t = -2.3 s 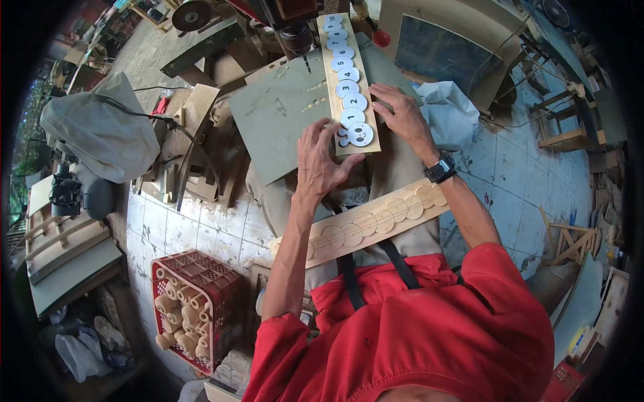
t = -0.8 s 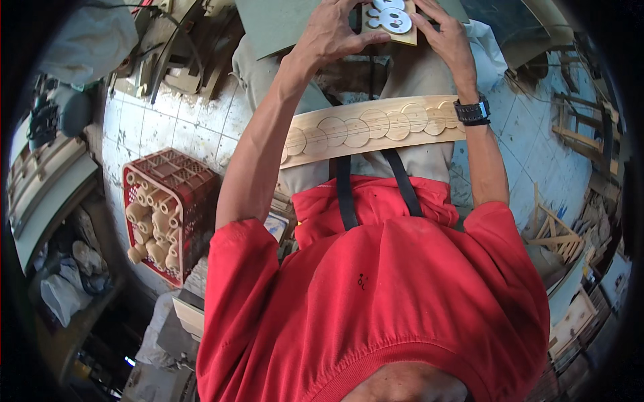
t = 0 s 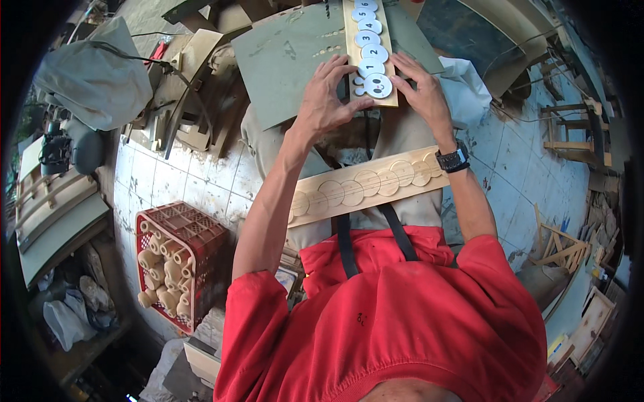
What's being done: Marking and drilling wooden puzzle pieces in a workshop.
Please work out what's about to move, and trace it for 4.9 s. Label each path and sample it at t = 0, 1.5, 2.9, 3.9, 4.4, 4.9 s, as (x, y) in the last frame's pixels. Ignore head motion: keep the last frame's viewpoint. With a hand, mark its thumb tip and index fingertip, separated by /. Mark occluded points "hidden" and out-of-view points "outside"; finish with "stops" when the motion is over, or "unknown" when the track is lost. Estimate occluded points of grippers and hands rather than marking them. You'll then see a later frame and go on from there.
wooden board with numbered white caterpillar pieces: (369, 42) (371, 28) (387, 40) (367, 34) (338, 40) (334, 45)
left hand: (372, 102)/(355, 67) (371, 103)/(353, 69) (407, 98)/(375, 64) (387, 95)/(354, 65) (296, 75)/(282, 49) (316, 61)/(303, 42)
right hand: (392, 76)/(392, 57) (431, 111)/(435, 91) outside outside (406, 12)/(409, 1) (333, 56)/(326, 36)

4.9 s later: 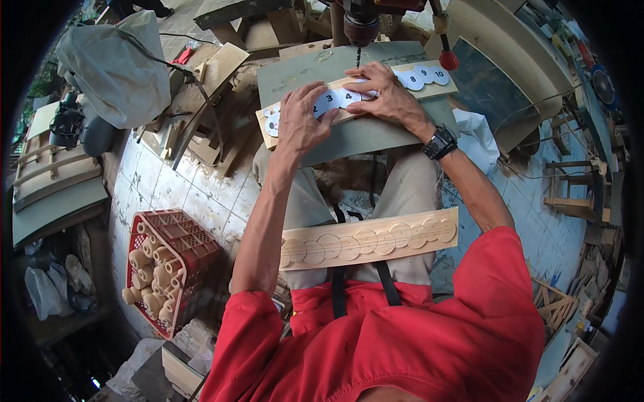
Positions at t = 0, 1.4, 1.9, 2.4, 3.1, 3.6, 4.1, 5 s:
left hand: (334, 112)/(325, 89) (297, 131)/(259, 91) (294, 128)/(282, 98) (357, 116)/(350, 97) (356, 105)/(350, 93) stops
right hand: (352, 109)/(348, 87) (358, 111)/(347, 87) (358, 110)/(348, 87) (370, 97)/(364, 67) (367, 103)/(358, 69) (382, 100)/(371, 61) (419, 87)/(416, 54) (396, 94)/(386, 59)

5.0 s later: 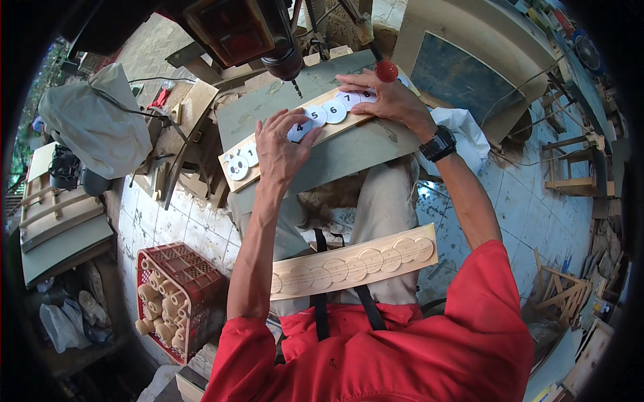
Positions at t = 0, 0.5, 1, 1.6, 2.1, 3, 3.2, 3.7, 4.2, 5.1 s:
wooden board with numbered white caterpillar pieces: (311, 122) (311, 121) (311, 121) (311, 121) (309, 122) (312, 119) (312, 119) (306, 122) (309, 125) (342, 100)
left hand: (318, 131)/(308, 121) (312, 135)/(307, 120) (312, 135)/(304, 120) (371, 112)/(347, 64) (368, 108)/(345, 67) (366, 110)/(343, 70) (369, 111)/(349, 67) (244, 172)/(221, 148) (239, 184)/(214, 155) (330, 187)/(326, 167)
right hand: (356, 112)/(340, 76) (373, 107)/(362, 70) (385, 95)/(380, 48) (384, 99)/(374, 51) (377, 98)/(368, 54) (398, 93)/(392, 59) (397, 97)/(394, 61) (429, 102)/(431, 85) (413, 70)/(411, 58) (464, 139)/(467, 119)

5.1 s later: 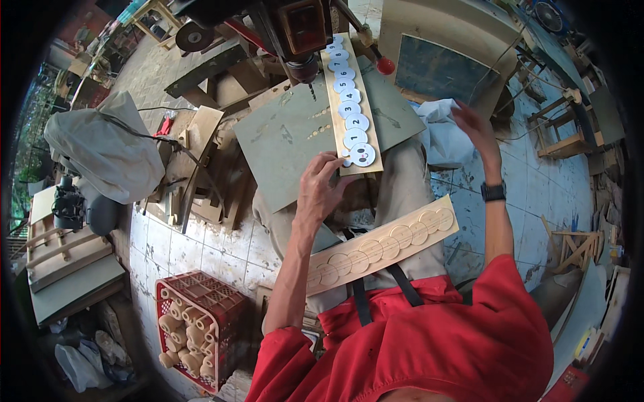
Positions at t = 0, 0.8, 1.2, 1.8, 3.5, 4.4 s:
plain wooden caterpillar puzzle board: (374, 249) (372, 248) (373, 245) (372, 245) (371, 245) (445, 215)
left hand: (350, 179)/(344, 161) (358, 175)/(346, 158) (353, 170)/(344, 154) (351, 172)/(345, 156) (331, 204)/(328, 200) (436, 191)/(442, 197)
right hand: (455, 120)/(454, 103) (446, 188)/(442, 175) (442, 190)/(440, 191) (444, 189)/(443, 201) (454, 194)/(444, 195) (485, 194)/(466, 188)

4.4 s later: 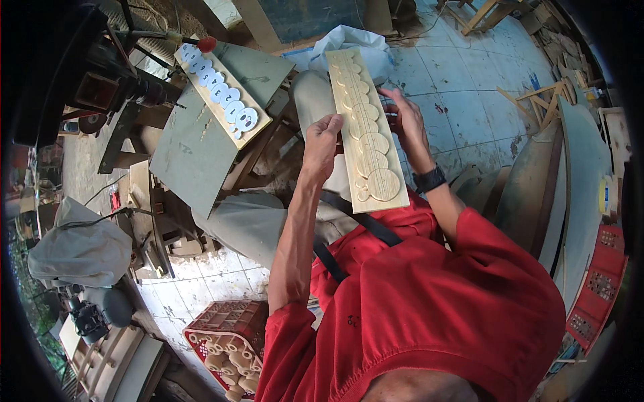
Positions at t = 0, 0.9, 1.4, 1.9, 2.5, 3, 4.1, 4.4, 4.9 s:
plain wooden caterpillar puzzle board: (364, 131) (364, 128) (360, 133) (349, 132) (348, 138) stops
left hand: (339, 114)/(351, 116) (336, 113)/(350, 116) (337, 118)/(348, 118) (325, 141)/(318, 119) (328, 101)/(320, 88) (329, 102)/(322, 89) (325, 104)/(316, 91) stops
right hand: (396, 89)/(377, 95) (385, 104)/(372, 98) (381, 111)/(370, 105) (371, 109)/(370, 97) (357, 91)/(350, 77) (356, 91)/(347, 78) stops

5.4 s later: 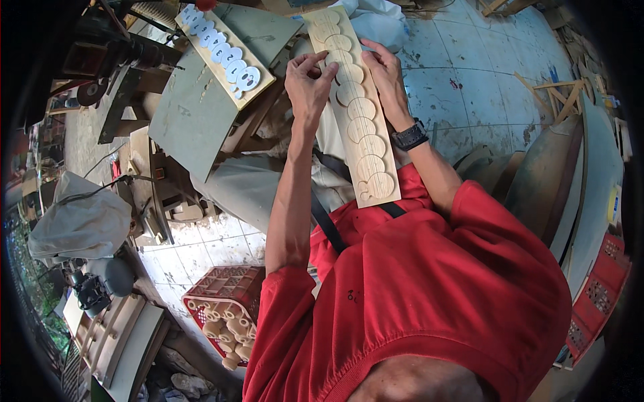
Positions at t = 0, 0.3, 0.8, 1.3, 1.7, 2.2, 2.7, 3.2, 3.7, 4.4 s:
plain wooden caterpillar puzzle board: (356, 103) (355, 101) (366, 98) (254, 166) (182, 133) (184, 123) (179, 129) stops
left hand: (335, 67)/(325, 56) (324, 78)/(304, 69) (357, 147)/(356, 131) (275, 211)/(262, 195) (182, 161)/(185, 147) (181, 147)/(184, 137) (184, 145)/(184, 140) (192, 153)/(180, 151) (228, 156)/(209, 154) (226, 156)/(209, 154)
right hand: (364, 53)/(361, 45) (367, 54)/(362, 46) (375, 48)/(372, 38) (220, 118)/(214, 108) (175, 109)/(173, 111) (180, 103)/(179, 106) (227, 129)/(216, 118) (242, 141)/(228, 121) (239, 147)/(227, 127) (239, 150)/(227, 128)

